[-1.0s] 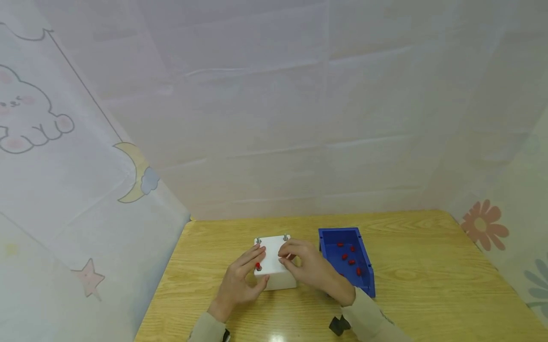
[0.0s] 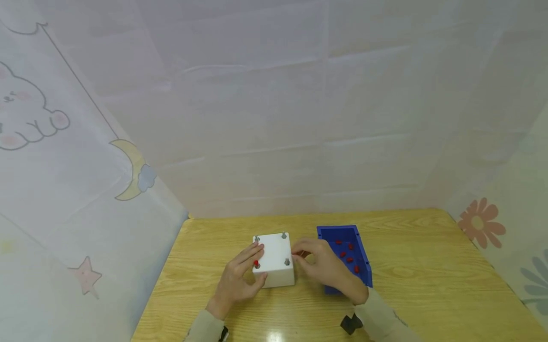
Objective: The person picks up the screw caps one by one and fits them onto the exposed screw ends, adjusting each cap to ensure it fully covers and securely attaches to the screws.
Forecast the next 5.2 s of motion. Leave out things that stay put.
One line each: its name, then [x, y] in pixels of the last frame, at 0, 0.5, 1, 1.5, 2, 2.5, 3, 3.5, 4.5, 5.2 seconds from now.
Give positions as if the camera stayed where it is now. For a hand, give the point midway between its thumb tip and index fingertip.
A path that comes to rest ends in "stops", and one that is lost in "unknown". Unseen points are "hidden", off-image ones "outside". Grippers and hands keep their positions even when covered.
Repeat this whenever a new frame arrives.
right hand: [297, 258] [306, 255] [311, 253] [317, 253] [323, 254] [329, 255] [333, 255] [336, 255] [336, 255] [341, 260]

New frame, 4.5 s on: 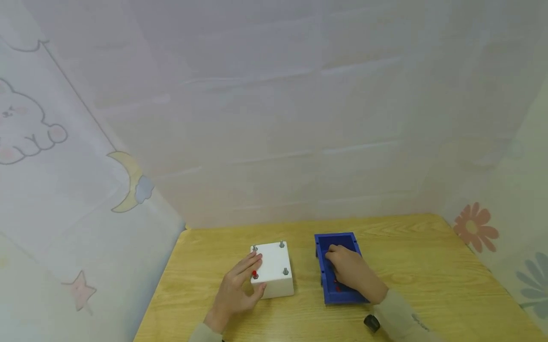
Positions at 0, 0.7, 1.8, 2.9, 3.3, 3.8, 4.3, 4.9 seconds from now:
right hand: [335, 262] [340, 267] [342, 263] [342, 260] [341, 257] [337, 252] [334, 251] [327, 250]

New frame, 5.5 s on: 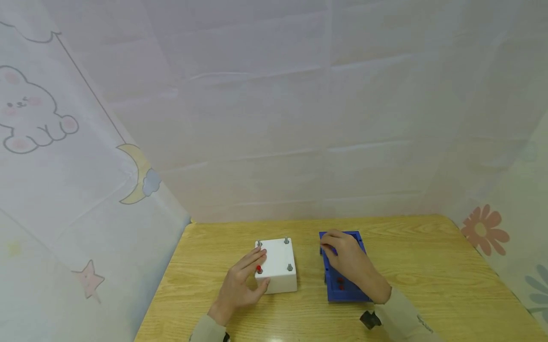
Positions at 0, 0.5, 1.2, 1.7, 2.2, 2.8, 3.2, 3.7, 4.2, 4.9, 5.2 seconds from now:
red screw cap: [322, 246] [318, 248] [316, 249] [314, 250] [311, 251] [309, 252] [307, 253] [305, 254] [303, 255] stops
right hand: [326, 249] [322, 251] [319, 253] [317, 255] [315, 256] [313, 256] [312, 258] [311, 258] [309, 258] [305, 258] [304, 260]

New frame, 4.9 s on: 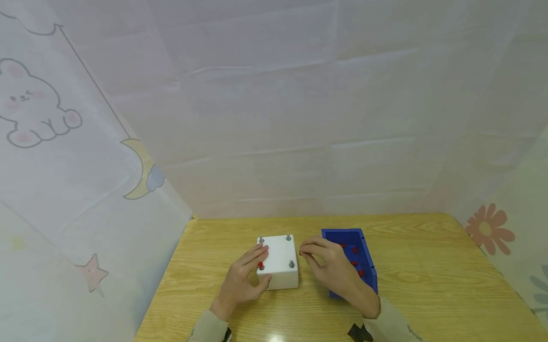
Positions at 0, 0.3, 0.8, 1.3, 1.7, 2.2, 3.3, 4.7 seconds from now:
red screw cap: [301, 254] [300, 254] [298, 255] [296, 256] [294, 257] [293, 257] [292, 259] [292, 261]
right hand: [306, 256] [305, 258] [303, 259] [301, 261] [300, 262] [299, 263] stops

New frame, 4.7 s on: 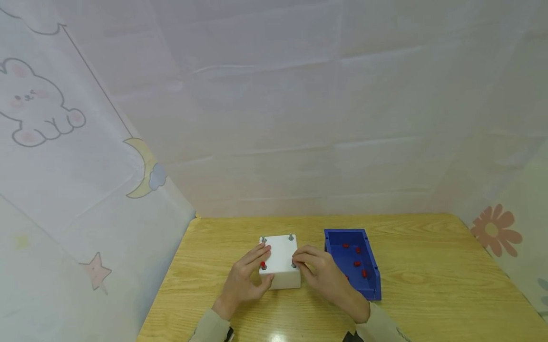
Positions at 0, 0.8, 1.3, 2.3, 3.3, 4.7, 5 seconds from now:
right hand: [300, 266] [300, 266] [299, 266] [300, 267] [303, 267] [318, 267] [321, 268]

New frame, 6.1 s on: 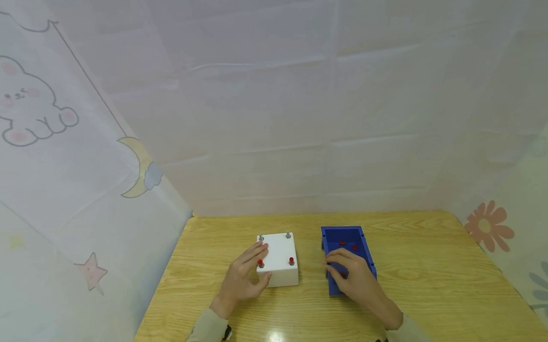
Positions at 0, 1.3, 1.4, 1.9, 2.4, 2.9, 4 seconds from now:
right hand: [331, 269] [339, 258] [339, 257] [339, 253] [338, 251] stops

